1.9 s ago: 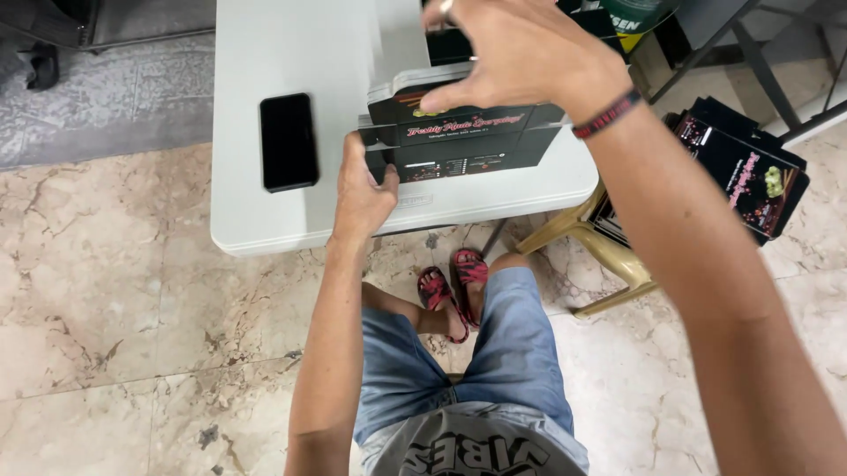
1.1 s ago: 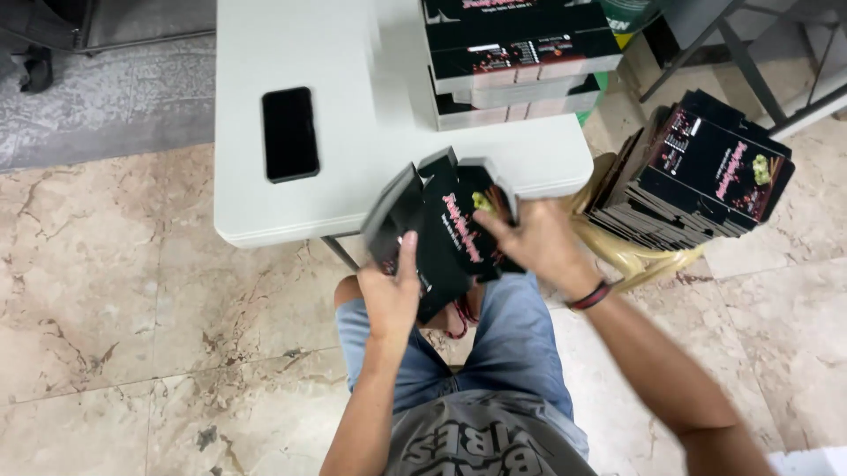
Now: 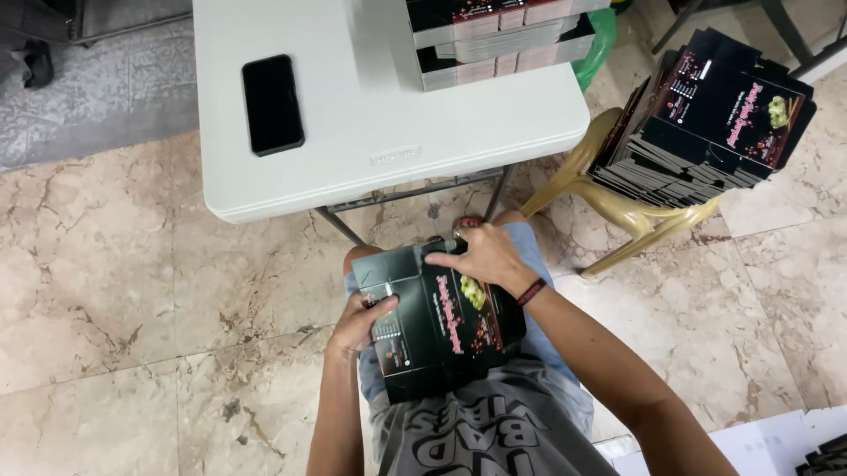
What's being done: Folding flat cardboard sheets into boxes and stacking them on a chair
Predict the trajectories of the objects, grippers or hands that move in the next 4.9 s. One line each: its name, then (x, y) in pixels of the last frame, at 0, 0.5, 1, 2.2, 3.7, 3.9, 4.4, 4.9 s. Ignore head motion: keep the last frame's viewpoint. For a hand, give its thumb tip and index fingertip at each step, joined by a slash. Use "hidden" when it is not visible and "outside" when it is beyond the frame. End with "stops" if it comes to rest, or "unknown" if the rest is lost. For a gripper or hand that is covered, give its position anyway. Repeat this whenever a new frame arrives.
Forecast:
bundle of flat black printed cardboard box blanks: (437, 315) (431, 330) (418, 329) (426, 336) (424, 331) stops
left hand: (402, 300)/(393, 294) (382, 245)/(375, 226) (397, 259)/(392, 281) (350, 270)/(360, 300) stops
right hand: (429, 263)/(467, 254) (404, 293)/(431, 265) (401, 299)/(426, 276) (469, 335)/(457, 320) (466, 300)/(449, 270) (465, 307)/(442, 296) (459, 321)/(445, 294) (452, 328)/(439, 298)

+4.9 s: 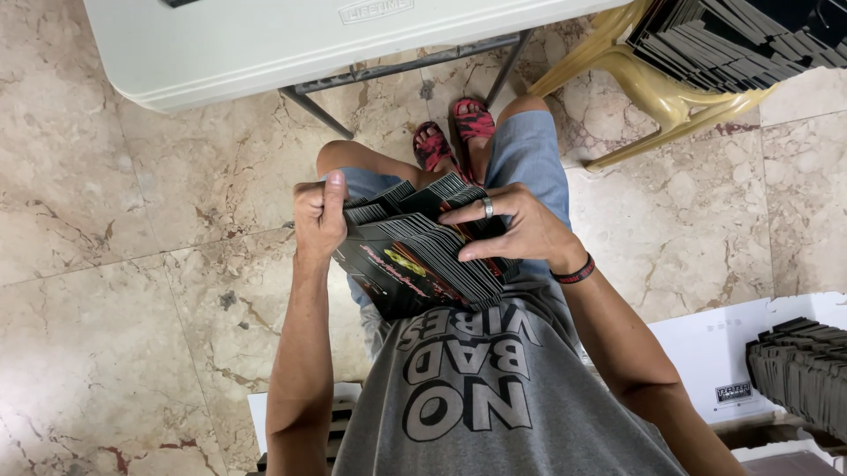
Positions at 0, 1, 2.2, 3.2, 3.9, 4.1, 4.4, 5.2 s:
bundle of flat black printed cardboard box blanks: (421, 251) (419, 250) (418, 248) (418, 248) (418, 247) (418, 247) (419, 249) (399, 245)
left hand: (336, 175)/(340, 217) (339, 173)/(347, 213) (344, 170)/(350, 209) (347, 170)/(349, 210) (346, 169)/(347, 211) (346, 170)/(348, 211) (352, 169)/(348, 214) (340, 226)/(337, 184)
right hand: (457, 257)/(442, 221) (461, 236)/(439, 214) (456, 251)/(435, 209) (448, 252)/(431, 211) (442, 252)/(433, 209) (443, 235)/(433, 211) (452, 230)/(436, 219) (503, 242)/(473, 222)

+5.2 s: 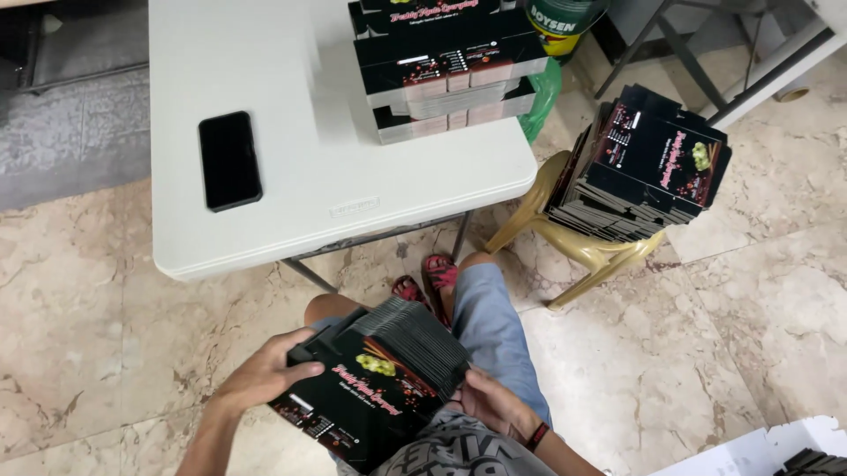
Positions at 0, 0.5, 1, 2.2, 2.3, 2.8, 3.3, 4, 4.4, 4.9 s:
bundle of flat black printed cardboard box blanks: (373, 383) (393, 130) (402, 135) (443, 7) (444, 7) (448, 46) stops
bundle of flat black printed cardboard box blanks: (659, 152) (659, 152) (659, 152) (659, 152) (659, 152) (659, 152) (659, 154) (667, 143) (670, 153) (512, 265)
left hand: (321, 368)/(320, 332) (323, 178)/(303, 157) (332, 183)/(324, 160) (389, 96)/(361, 84) (390, 96)/(367, 82) (362, 156)/(356, 175) (365, 160)/(368, 177) (360, 162)/(361, 181) (434, 207)/(432, 163) (451, 275)/(446, 291)
right hand: (466, 374)/(441, 359) (462, 165)/(481, 121) (476, 157)/(484, 136) (531, 64)/(551, 46) (532, 66)/(553, 36) (665, 104)/(684, 124) (687, 169)/(729, 175) (706, 164)/(704, 153) (735, 189)/(742, 166) (562, 261)/(569, 278)

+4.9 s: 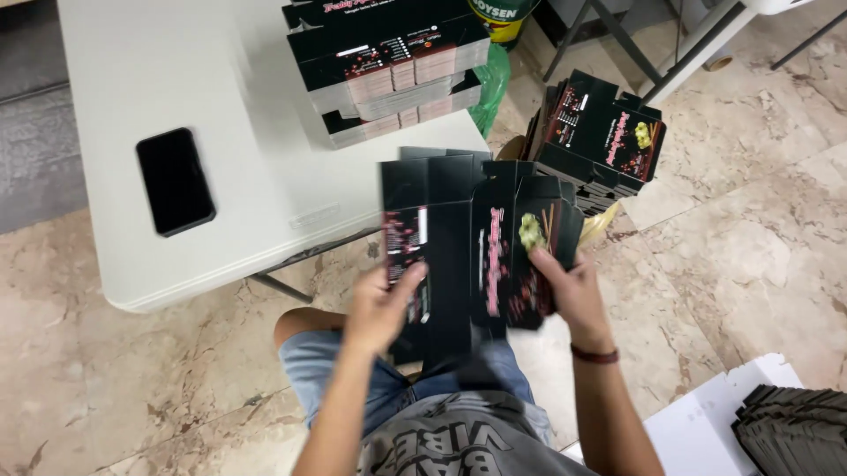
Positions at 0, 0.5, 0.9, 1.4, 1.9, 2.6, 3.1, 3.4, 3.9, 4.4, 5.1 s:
bundle of flat black printed cardboard box blanks: (474, 254) (404, 301) (374, 310) (378, 314) (379, 316) (368, 323) (369, 329) (378, 313) (419, 329) (362, 278) (405, 102)
bundle of flat black printed cardboard box blanks: (606, 130) (606, 130) (606, 130) (606, 130) (606, 130) (606, 130) (606, 130) (606, 130) (606, 130) (630, 129) (612, 108)
left hand: (418, 270)/(415, 286) (350, 316)/(345, 318) (330, 322)/(326, 309) (327, 328)/(323, 313) (327, 331)/(323, 312) (323, 342)/(315, 313) (324, 342)/(322, 317) (342, 339)/(337, 333) (337, 339)/(363, 323) (298, 295)/(307, 276) (365, 186)/(363, 167)
right hand: (520, 244)/(528, 259) (471, 289)/(476, 296) (457, 335)/(452, 310) (464, 329)/(449, 308) (464, 303)/(445, 259) (431, 353)/(430, 316) (429, 341)/(424, 308) (460, 279)/(431, 279) (468, 317)/(494, 336) (673, 142)/(687, 153) (479, 208)/(490, 210)

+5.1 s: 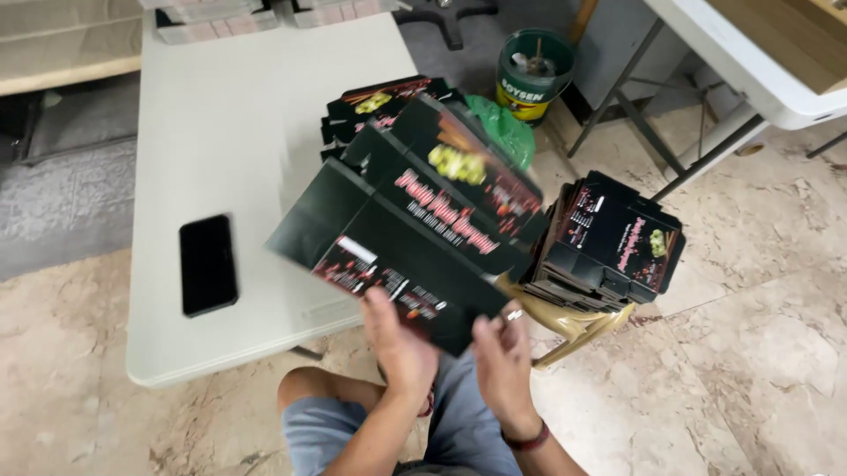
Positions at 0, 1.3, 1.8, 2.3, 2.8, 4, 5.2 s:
bundle of flat black printed cardboard box blanks: (417, 222) (398, 133) stops
bundle of flat black printed cardboard box blanks: (617, 235) (617, 235) (617, 235) (617, 235) (615, 235) (622, 235) (513, 200)
left hand: (372, 297)/(374, 268) (354, 207)/(332, 214) (352, 215)/(319, 192) (372, 319)/(363, 287) (357, 320)/(356, 296) (359, 319)/(362, 299) (479, 446)/(479, 451)
right hand: (480, 321)/(491, 323) (472, 174)/(489, 128) (470, 188)/(494, 149) (631, 247)/(639, 251) (641, 255)/(660, 268) (646, 257)/(666, 271) unknown

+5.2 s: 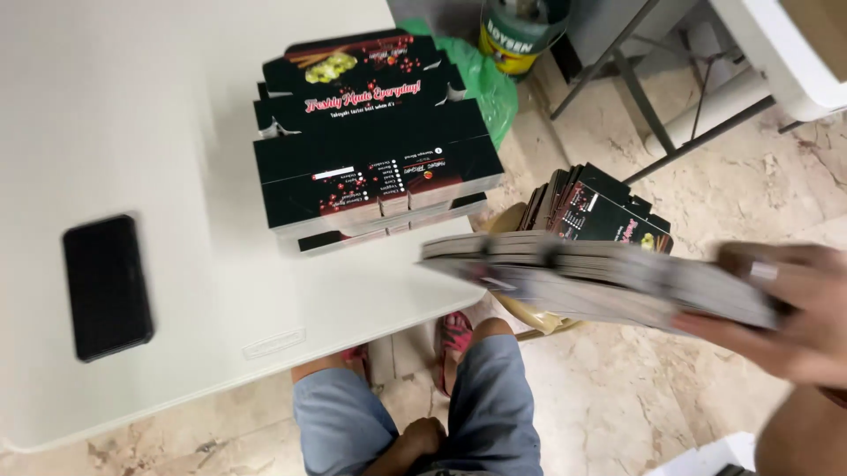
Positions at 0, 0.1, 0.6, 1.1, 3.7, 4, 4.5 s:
bundle of flat black printed cardboard box blanks: (567, 315) (550, 331) (360, 436) (300, 371) (376, 273) (374, 296) (377, 300)
left hand: (445, 437)/(444, 439) (444, 425)/(445, 424) (298, 420)/(254, 403) (289, 339)/(232, 284) (314, 307)/(280, 277) (326, 323)/(286, 285) (322, 315)/(271, 272)

